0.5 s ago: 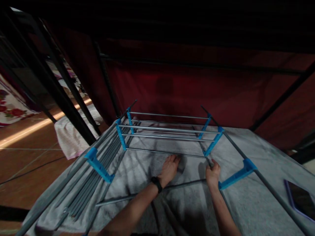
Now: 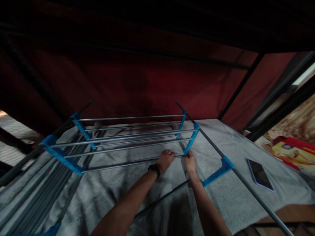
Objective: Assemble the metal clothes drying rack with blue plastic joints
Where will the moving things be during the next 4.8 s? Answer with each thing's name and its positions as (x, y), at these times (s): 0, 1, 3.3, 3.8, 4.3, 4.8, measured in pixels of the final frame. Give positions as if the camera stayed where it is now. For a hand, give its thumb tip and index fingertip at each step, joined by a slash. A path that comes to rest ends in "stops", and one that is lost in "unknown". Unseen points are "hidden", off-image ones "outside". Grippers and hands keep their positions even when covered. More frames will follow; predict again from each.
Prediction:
gray metal rod: (160, 200) (160, 200) (160, 200) (160, 200) (160, 200) (128, 198)
left hand: (173, 160)/(175, 157) (178, 154)/(183, 155) (82, 179)/(81, 170) (85, 179)/(81, 171) (100, 186)/(98, 174) (138, 207)/(150, 194)

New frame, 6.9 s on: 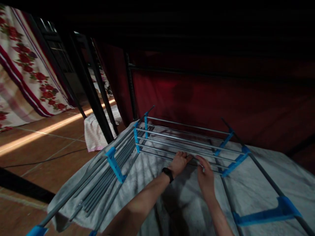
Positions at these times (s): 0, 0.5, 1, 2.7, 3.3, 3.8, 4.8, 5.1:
metal drying rack frame with blue joints: (183, 144) (183, 144) (183, 144) (178, 145) (177, 145) (176, 144) (179, 141) (179, 140)
gray metal rod: (180, 155) (175, 155) (174, 155) (173, 153) (172, 152) (172, 154) (174, 154) (176, 154)
right hand: (200, 167)/(197, 158) (143, 150)/(141, 147) (141, 149)/(140, 147) (139, 146)/(141, 146) (138, 145)/(140, 146) (137, 145)/(140, 144) (143, 152)/(143, 151) (145, 151)/(146, 151)

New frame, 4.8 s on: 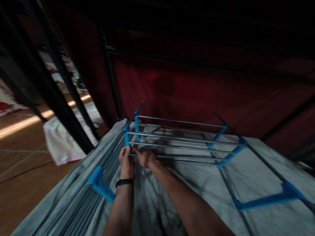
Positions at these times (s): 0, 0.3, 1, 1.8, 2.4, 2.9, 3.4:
left hand: (131, 147)/(130, 149) (132, 146)/(131, 149) (131, 147)/(132, 150) (126, 145)/(133, 150) (125, 143)/(131, 147) (133, 155)/(132, 150) (137, 156)/(136, 149)

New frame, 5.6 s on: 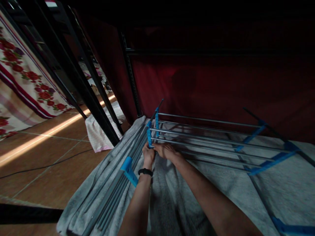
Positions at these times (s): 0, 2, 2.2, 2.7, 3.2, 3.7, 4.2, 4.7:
right hand: (154, 149)/(152, 148) (158, 148)/(155, 147) (158, 148)/(155, 148) (161, 153)/(157, 147) (167, 157)/(164, 157) stops

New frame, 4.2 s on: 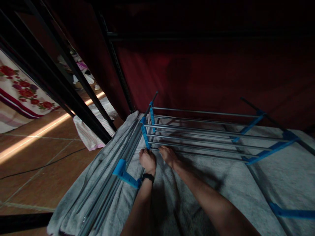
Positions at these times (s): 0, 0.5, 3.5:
right hand: (160, 152)/(158, 153) (160, 151)/(158, 152) (168, 152)/(165, 152)

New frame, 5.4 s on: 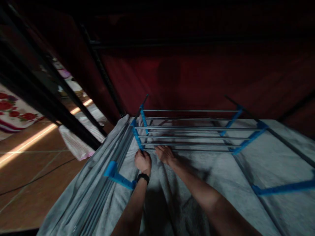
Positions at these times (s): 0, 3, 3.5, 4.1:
left hand: (144, 153)/(141, 149) (140, 131)/(134, 126) (137, 127)/(131, 119) (158, 172)/(156, 156)
right hand: (153, 153)/(152, 150) (238, 136)/(239, 130) (241, 132)/(240, 126) (222, 162)/(221, 151)

